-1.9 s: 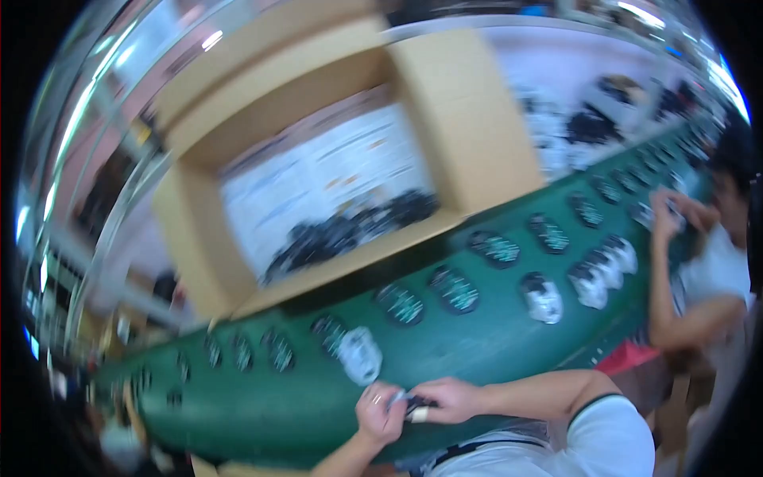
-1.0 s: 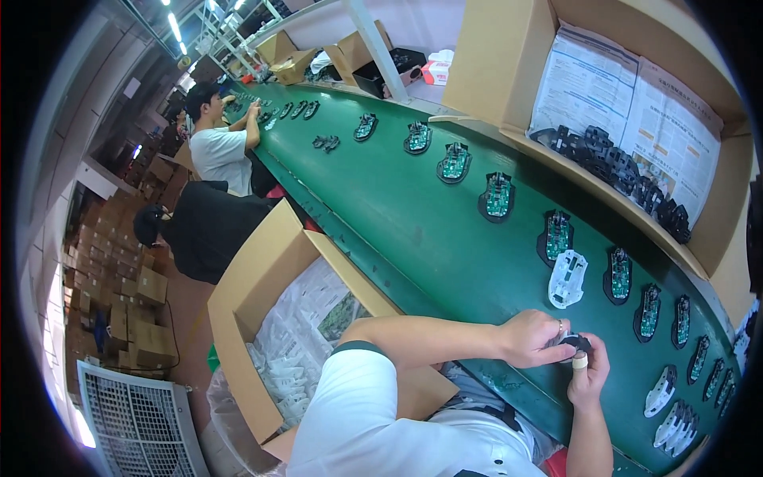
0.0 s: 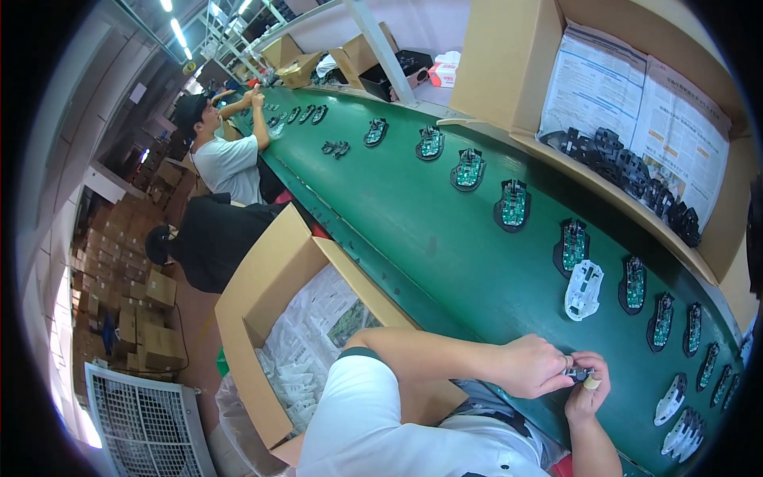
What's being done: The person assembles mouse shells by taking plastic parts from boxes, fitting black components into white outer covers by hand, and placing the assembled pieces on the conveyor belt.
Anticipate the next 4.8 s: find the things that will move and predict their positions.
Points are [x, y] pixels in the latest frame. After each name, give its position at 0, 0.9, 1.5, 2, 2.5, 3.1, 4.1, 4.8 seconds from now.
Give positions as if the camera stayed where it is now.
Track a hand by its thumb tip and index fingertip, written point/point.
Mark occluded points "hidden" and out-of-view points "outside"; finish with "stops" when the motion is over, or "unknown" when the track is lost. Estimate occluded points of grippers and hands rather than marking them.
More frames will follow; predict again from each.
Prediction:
black and white mouse shell: [577, 372] [577, 366] [578, 365] [578, 361] [580, 361] [627, 358] [636, 368] [636, 368]
white mouse cover: [583, 290] [583, 290] [583, 290] [583, 290] [583, 290] [583, 290] [549, 313] [539, 281]
left hand: [564, 383]/[549, 374] [561, 385]/[565, 362] [563, 385]/[570, 359] [564, 380]/[560, 359] [562, 373]/[575, 347] [555, 346]/[576, 334] [542, 345]/[552, 337] [539, 318]/[558, 295]
right hand: [600, 371]/[581, 365] [597, 364]/[588, 348] [598, 362]/[590, 345] [596, 358]/[589, 341] [590, 360]/[586, 343] [640, 344]/[654, 319] [635, 176]/[635, 157] [607, 331]/[603, 304]

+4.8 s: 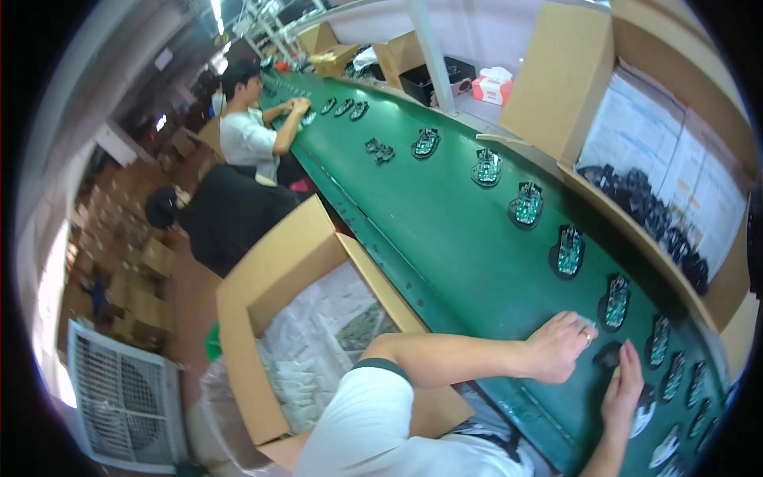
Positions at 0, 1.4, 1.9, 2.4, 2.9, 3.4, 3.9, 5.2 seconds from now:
white mouse cover: [584, 326] [589, 352] [589, 356] [586, 343] [584, 341] [591, 329] [595, 329] [585, 336]
black plastic mouse insert: [609, 355] [607, 358] [599, 364] [590, 362] [576, 375] [587, 364] [602, 338] [579, 347]
left hand: [566, 357]/[586, 336] [565, 370]/[587, 352] [568, 372]/[601, 333] [582, 357]/[579, 340] [576, 358]/[588, 322] [568, 356]/[566, 344] [560, 334]/[572, 326] [561, 347]/[564, 323]
right hand: [622, 373]/[623, 348] [601, 364]/[615, 345] [593, 371]/[609, 345] [588, 372]/[602, 349] [569, 381]/[581, 360] [583, 374]/[598, 350] [593, 357]/[610, 329] [567, 363]/[589, 338]

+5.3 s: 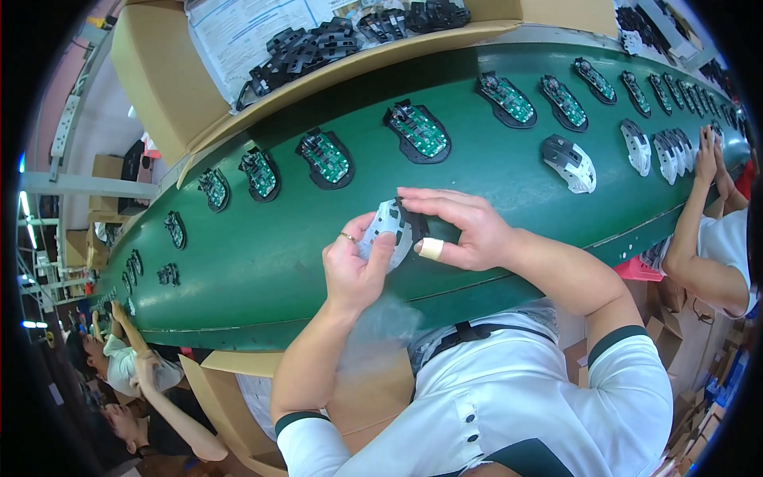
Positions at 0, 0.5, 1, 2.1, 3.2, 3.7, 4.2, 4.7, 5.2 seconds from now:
white mouse cover: [385, 234] [392, 241] [387, 238] [383, 254] [385, 245] [397, 239] [407, 242] [401, 239] [399, 242]
black plastic mouse insert: [414, 224] [413, 230] [409, 234] [399, 242] [393, 229] [408, 221] [419, 225] [413, 222] [411, 225]
left hand: [393, 233]/[379, 215] [385, 236]/[390, 223] [385, 231]/[394, 227] [381, 253]/[381, 228] [377, 238]/[380, 223] [397, 232]/[392, 217] [408, 236]/[402, 222] [401, 232]/[395, 215] [396, 237]/[394, 221]
right hand: [423, 247]/[408, 205] [412, 266]/[393, 211] [402, 268]/[400, 228] [580, 56]/[575, 19] [596, 72]/[603, 64] [570, 55]/[581, 51] [613, 24]/outside unknown

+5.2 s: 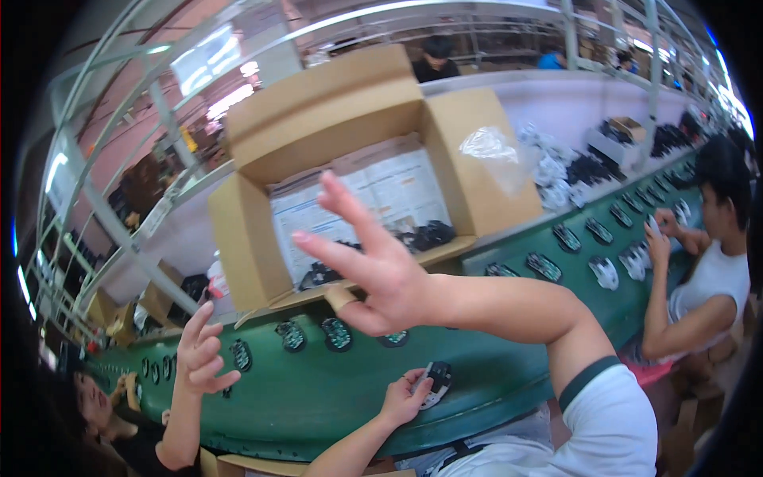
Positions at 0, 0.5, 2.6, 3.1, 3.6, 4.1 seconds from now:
white mouse cover: [432, 385] [422, 386] [445, 363] [429, 385] [421, 379] [413, 397]
black plastic mouse insert: [440, 373] [426, 376] [445, 345] [433, 356] [420, 368] [414, 383]
clear plastic bag: [495, 155] [495, 155] [514, 179] [236, 460] outside hidden
left hand: [429, 380]/[427, 372] [415, 383]/[416, 371] [433, 342]/[431, 356] [426, 362]/[409, 350] [402, 370]/[407, 377] [399, 367]/[410, 374]
right hand: [350, 286]/[300, 234] [533, 206]/[535, 181] [529, 170]/[518, 159] [261, 449]/[259, 446] [241, 476]/[232, 475] [410, 366]/[404, 348]

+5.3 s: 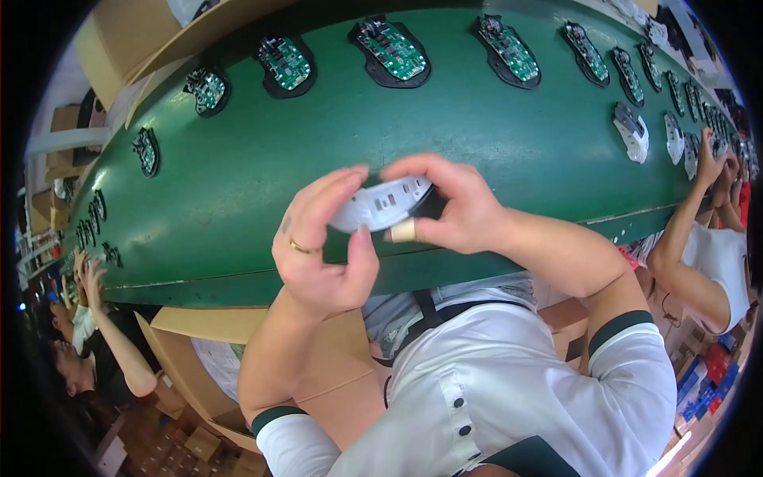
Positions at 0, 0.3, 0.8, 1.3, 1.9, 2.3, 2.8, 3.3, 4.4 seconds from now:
white mouse cover: [381, 205] [383, 219] [370, 251] [370, 253] [355, 259] [350, 257] [362, 266] [347, 256] [338, 222]
black plastic mouse insert: [427, 203] [426, 217] [406, 252] [399, 257] [376, 265] [367, 261] [373, 272] [363, 258] [346, 241]
left hand: [361, 223]/[354, 183] [405, 236]/[370, 195] [411, 264]/[354, 232] [391, 273]/[356, 241] [347, 275]/[335, 249] [339, 274]/[335, 245] [361, 286]/[354, 249] [332, 266]/[329, 229] [349, 240]/[311, 207]
right hand: [397, 237]/[382, 180] [406, 231]/[387, 183] [388, 265]/[363, 226] [389, 258]/[377, 233] [376, 277]/[360, 245] [375, 271]/[357, 246] [377, 269]/[351, 255] [365, 267]/[344, 244] [361, 231]/[327, 210]

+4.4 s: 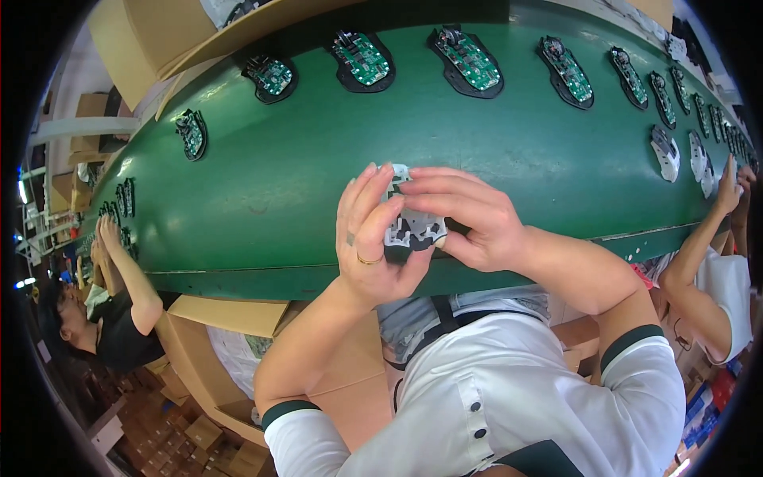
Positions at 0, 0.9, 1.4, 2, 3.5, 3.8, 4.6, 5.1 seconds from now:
white mouse cover: [411, 217] [536, 166] stops
black plastic mouse insert: [417, 236] [525, 139] stops
left hand: [422, 234]/[399, 197] [438, 242]/[424, 195] [414, 244]/[402, 216] [287, 424]/[281, 423] [307, 410]/[272, 400] [304, 406]/[275, 399] [253, 385]/[240, 388] [274, 353]/[241, 348]
right hand: [435, 226]/[411, 202] [543, 108]/[540, 86] [435, 214]/[442, 223] [440, 203]/[440, 209] [419, 207]/[418, 209] [423, 206]/[419, 208] [412, 220]/[410, 219] [419, 201]/[413, 202]

